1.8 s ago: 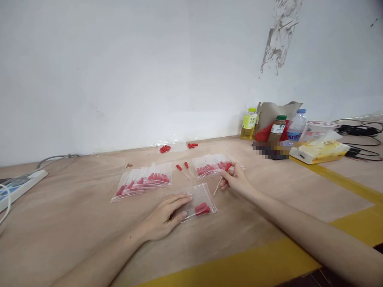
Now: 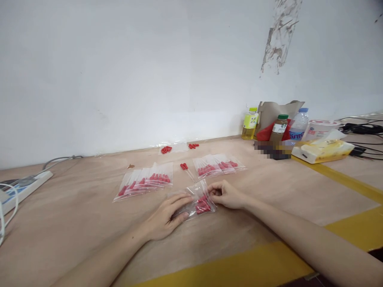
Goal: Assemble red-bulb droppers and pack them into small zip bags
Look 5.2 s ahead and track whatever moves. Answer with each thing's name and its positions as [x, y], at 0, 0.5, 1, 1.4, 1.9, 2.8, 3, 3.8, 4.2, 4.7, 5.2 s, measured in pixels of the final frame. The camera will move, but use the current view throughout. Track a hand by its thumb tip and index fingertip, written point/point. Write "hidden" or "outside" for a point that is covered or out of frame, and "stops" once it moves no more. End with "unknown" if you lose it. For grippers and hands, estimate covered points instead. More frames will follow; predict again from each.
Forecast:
red-bulb dropper: [190, 171] [190, 171] [206, 173] [221, 174] [220, 177] [199, 196] [194, 199] stops
red-bulb dropper: [187, 173] [187, 173] [187, 173] [187, 173] [187, 173] [187, 173] [187, 173] [179, 173] [215, 156] [222, 177] [209, 188]
right hand: [208, 199]/[202, 198] [202, 171]/[202, 173] unknown

